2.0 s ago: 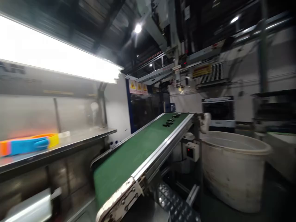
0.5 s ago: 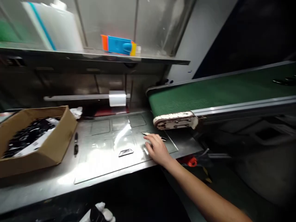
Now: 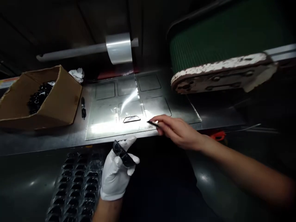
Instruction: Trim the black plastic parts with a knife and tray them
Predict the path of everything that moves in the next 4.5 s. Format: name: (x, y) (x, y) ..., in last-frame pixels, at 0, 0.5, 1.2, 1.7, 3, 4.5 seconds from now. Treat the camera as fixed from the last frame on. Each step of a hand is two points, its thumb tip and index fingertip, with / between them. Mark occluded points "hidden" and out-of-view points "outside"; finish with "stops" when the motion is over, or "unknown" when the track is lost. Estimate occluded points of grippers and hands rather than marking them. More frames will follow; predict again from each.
white-handled utility knife: (158, 126) (144, 160) (142, 163) (146, 165) (155, 151) (154, 159)
black plastic part: (123, 154) (129, 168) (129, 169) (132, 165) (144, 164) (140, 157)
left hand: (119, 155)/(125, 143) (122, 171)/(133, 154) (123, 172)/(134, 157) (127, 165)/(136, 153) (145, 162)/(149, 154) (141, 156)/(140, 147)
right hand: (159, 125)/(151, 120) (143, 194)/(143, 163) (138, 195)/(145, 162) (140, 188)/(151, 166) (158, 151)/(157, 150) (162, 157)/(164, 161)

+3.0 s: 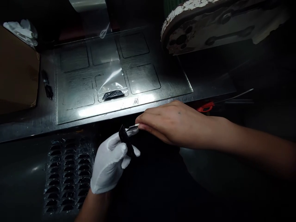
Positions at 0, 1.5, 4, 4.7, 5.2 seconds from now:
white-handled utility knife: (137, 126) (139, 136) (179, 76) stops
black plastic part: (127, 142) (122, 135) (134, 127) hidden hidden
red air blow gun: (205, 107) (205, 107) (210, 140) (172, 134) (248, 121)
left hand: (127, 140)/(133, 131) (122, 135)/(123, 125) (133, 123)/(134, 123) (139, 130)/(137, 127) unknown
right hand: (141, 126)/(141, 125) (147, 133)/(150, 136) (203, 143)/(198, 136) (170, 140)/(171, 137) (225, 120)/(218, 115)

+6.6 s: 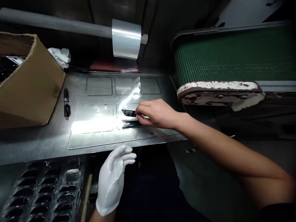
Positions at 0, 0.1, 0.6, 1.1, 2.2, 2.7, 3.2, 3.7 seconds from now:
white-handled utility knife: hidden hidden (178, 115) (175, 116) (170, 112) stops
black plastic part: (131, 125) (131, 125) (131, 125) (131, 125) (133, 123) (127, 158) (100, 182) hidden
left hand: (120, 158)/(123, 147) (120, 159)/(124, 150) (112, 161)/(118, 155) (107, 128)/(103, 119) (132, 125)/(134, 124) (131, 154)/(137, 150) (90, 184)/(93, 187) unknown
right hand: (139, 116)/(139, 117) (136, 114)/(139, 114) (168, 119)/(166, 118) (180, 119)/(176, 115) (181, 118)/(175, 111) (169, 144)/(160, 140) (105, 189)/(107, 188) (122, 173)/(121, 172)

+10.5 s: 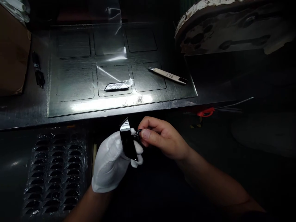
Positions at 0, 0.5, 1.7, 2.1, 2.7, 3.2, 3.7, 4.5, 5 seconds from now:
white-handled utility knife: (168, 75) (168, 75) (168, 75) (168, 75) (168, 75) (166, 73) (137, 141) (135, 144) (136, 145)
black plastic part: (129, 140) (128, 142) (128, 147) (126, 141) (58, 171) (98, 142) (118, 152) (117, 157) (120, 155)
small black plastic sprue: (138, 133) (138, 135) (137, 138) (135, 142) hidden hidden hidden hidden hidden
left hand: (121, 136)/(136, 132) (119, 137)/(135, 134) (126, 148)/(132, 136) (130, 145)/(128, 134) (32, 181)/(63, 152) (93, 140)/(100, 126) (105, 155)/(124, 135) (107, 157)/(123, 140) (114, 153)/(127, 137)
right hand: (140, 134)/(142, 138) (139, 135)/(140, 139) (136, 143)/(133, 138) (131, 146)/(132, 142) unknown

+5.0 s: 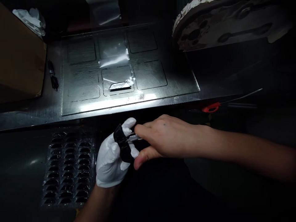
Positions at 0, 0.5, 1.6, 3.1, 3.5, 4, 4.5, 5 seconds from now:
white-handled utility knife: (138, 137) (139, 136) (141, 132) (154, 126) (156, 129) (154, 131) (150, 134) (150, 137)
black plastic part: (123, 144) (125, 142) (126, 141) (118, 136) (96, 139) (99, 138) stops
left hand: (117, 141)/(129, 129) (119, 139)/(132, 126) (116, 139)/(130, 128) (114, 128)/(121, 127) (68, 128)/(106, 131) (72, 124)/(101, 111) (72, 125)/(102, 109) (73, 124)/(105, 111)
right hand: (134, 170)/(146, 141) (134, 167)/(147, 141) (143, 175)/(143, 138) (149, 159)/(152, 133) (148, 150)/(151, 134) (146, 144)/(149, 136) (142, 146)/(145, 140) (142, 148)/(144, 141)

